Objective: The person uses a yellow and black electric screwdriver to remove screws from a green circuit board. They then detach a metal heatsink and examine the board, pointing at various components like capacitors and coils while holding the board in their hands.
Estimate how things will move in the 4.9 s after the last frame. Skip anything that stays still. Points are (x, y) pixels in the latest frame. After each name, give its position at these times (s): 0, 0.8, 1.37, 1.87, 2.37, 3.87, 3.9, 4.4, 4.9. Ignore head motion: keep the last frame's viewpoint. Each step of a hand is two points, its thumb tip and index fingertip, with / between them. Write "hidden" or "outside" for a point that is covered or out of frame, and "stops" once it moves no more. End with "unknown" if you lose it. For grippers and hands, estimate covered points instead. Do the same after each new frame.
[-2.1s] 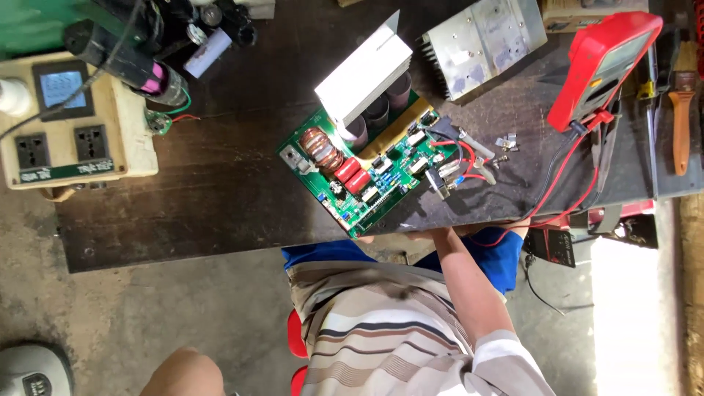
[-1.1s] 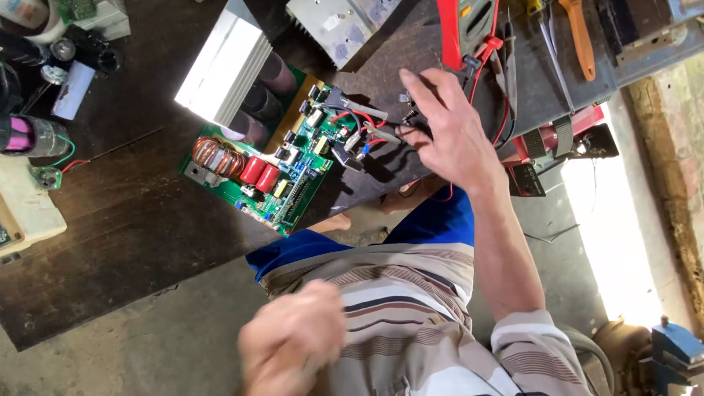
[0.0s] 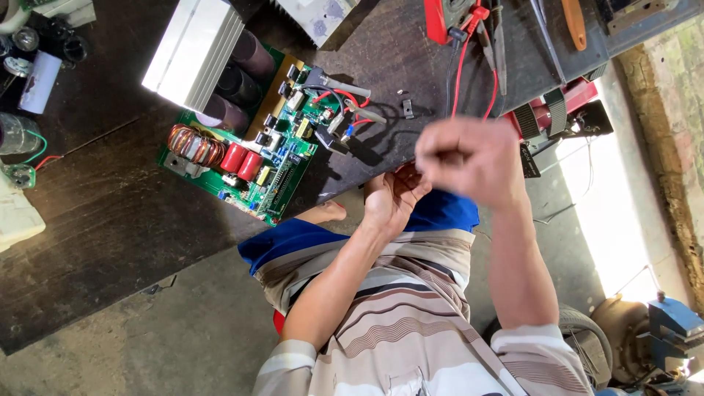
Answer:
small metal clips and screws: (408, 108) (393, 196) (420, 197) (426, 195) hidden hidden hidden hidden hidden
left hand: (385, 156)/(407, 160) (385, 164)/(414, 167) (377, 169)/(383, 162) (373, 174)/(380, 165) (397, 206)/(408, 225) (280, 159)/(275, 150) (286, 156)/(282, 146) (525, 203)/(518, 199) (607, 177)/(613, 176)
right hand: (410, 168)/(416, 151) (417, 98)/(401, 85) (415, 119)/(412, 119) (438, 144)/(430, 132) (417, 141)/(419, 152) (435, 220)/(432, 217) (439, 218)/(435, 215) (518, 180)/(505, 178) (590, 171)/(580, 161)

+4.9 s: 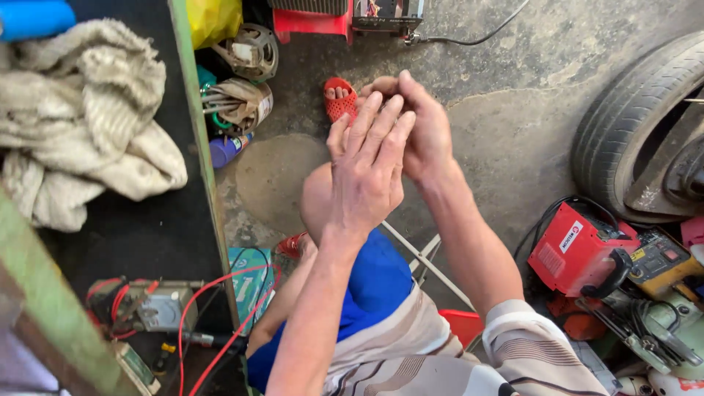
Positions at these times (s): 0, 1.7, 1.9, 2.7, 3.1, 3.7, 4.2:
left hand: (396, 142)/(411, 115) (356, 70)/(353, 70) (343, 80)/(341, 76) outside outside outside outside

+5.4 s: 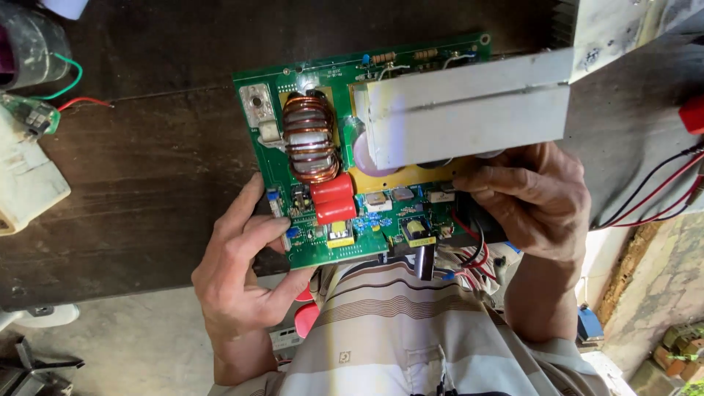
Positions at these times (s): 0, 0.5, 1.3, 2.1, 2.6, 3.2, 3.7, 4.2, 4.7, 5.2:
green circuit board with heatsink: (368, 154) (368, 150) (368, 149) (367, 148) (363, 147) (365, 151) (367, 151) (363, 152) (363, 153) (378, 173)
left hand: (313, 258)/(279, 228) (316, 259)/(286, 227) (315, 255)/(287, 230) (323, 251)/(289, 228) (325, 267)/(290, 233) (324, 274)/(292, 242) (326, 279)/(295, 249) (325, 279)/(292, 246) (329, 275)/(295, 246) (332, 286)/(301, 258)
right hand: (476, 181)/(465, 176) (478, 181)/(493, 156) (482, 303)/(444, 225) (475, 290)/(439, 224) (596, 329)/(550, 249) (411, 264)/(457, 264) (540, 283)/(531, 244) (484, 290)/(502, 276) (467, 286)/(483, 288) (468, 316)/(474, 302)

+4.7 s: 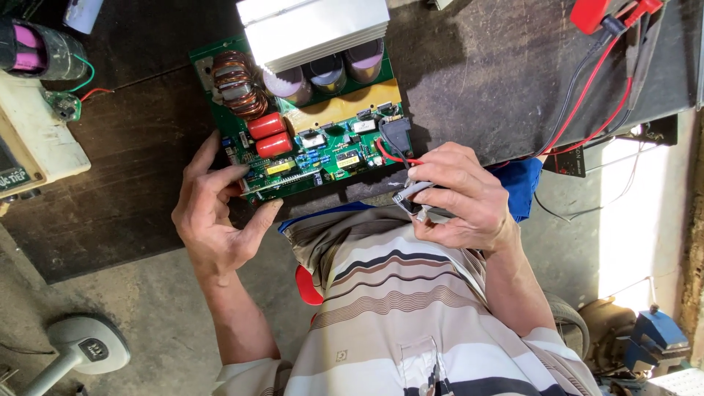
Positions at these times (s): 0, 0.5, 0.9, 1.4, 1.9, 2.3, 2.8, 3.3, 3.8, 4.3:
green circuit board with heatsink: (305, 107) (318, 119) (322, 121) (324, 121) (325, 119) (325, 120) stops
left hand: (279, 198)/(243, 169) (285, 211)/(253, 184) (288, 215)/(255, 184) (266, 216)/(242, 174) (256, 214)/(254, 188) (254, 210)/(251, 197) (252, 207)/(243, 182) (296, 194)/(297, 164) (335, 208)/(310, 155) (325, 210)/(294, 166)
right hand: (411, 204)/(420, 198) (418, 234)/(421, 220) (424, 238)/(436, 218) (473, 181)/(460, 167) (422, 124)/(422, 112) (419, 120)/(421, 112) (422, 121)/(426, 112) (434, 111)/(433, 106) (438, 112)/(437, 107) (442, 111)/(442, 108)

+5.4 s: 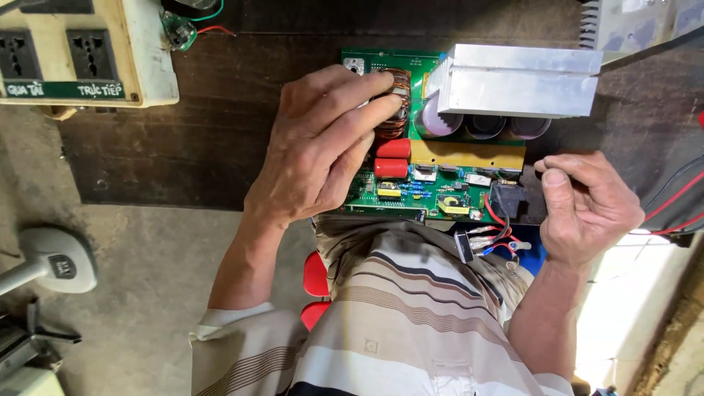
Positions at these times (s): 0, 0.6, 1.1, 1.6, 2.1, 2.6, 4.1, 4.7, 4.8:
green circuit board with heatsink: (431, 137) (431, 137) (438, 149) (442, 148) (463, 151) (463, 149) (450, 139) stops
left hand: (370, 127)/(396, 100) (319, 194)/(318, 147) (365, 192)/(350, 149) (365, 183)/(353, 151) (369, 180)/(353, 147) (369, 179)/(355, 147) (379, 184)/(365, 154) (370, 177)/(364, 152) (369, 177)/(363, 151)
right hand: (551, 167)/(551, 160) (545, 170)/(547, 162) (635, 191)/(640, 172) (472, 213)/(497, 182) (424, 190)/(434, 150) (421, 185)/(431, 151) (422, 178)/(421, 144) (421, 163)/(422, 147) (421, 163)/(421, 148)

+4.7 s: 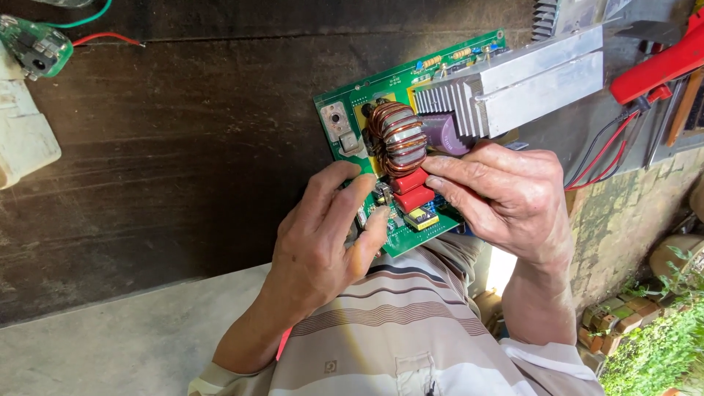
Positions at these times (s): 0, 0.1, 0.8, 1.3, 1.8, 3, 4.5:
green circuit board with heatsink: (429, 141) (429, 141) (428, 141) (429, 138) (427, 138) (444, 143) (455, 130)
left hand: (380, 208)/(369, 182) (379, 208)/(369, 181) (377, 206)/(369, 184) (378, 205)/(375, 193) (378, 204)/(374, 185) (358, 192)/(356, 168) (371, 180)/(362, 158)
right hand: (429, 179)/(427, 162) (428, 179)/(426, 163) (430, 179)/(433, 165) (434, 201)/(433, 186) (433, 192)/(436, 177) (572, 168)/(563, 161) (532, 144)/(534, 144)

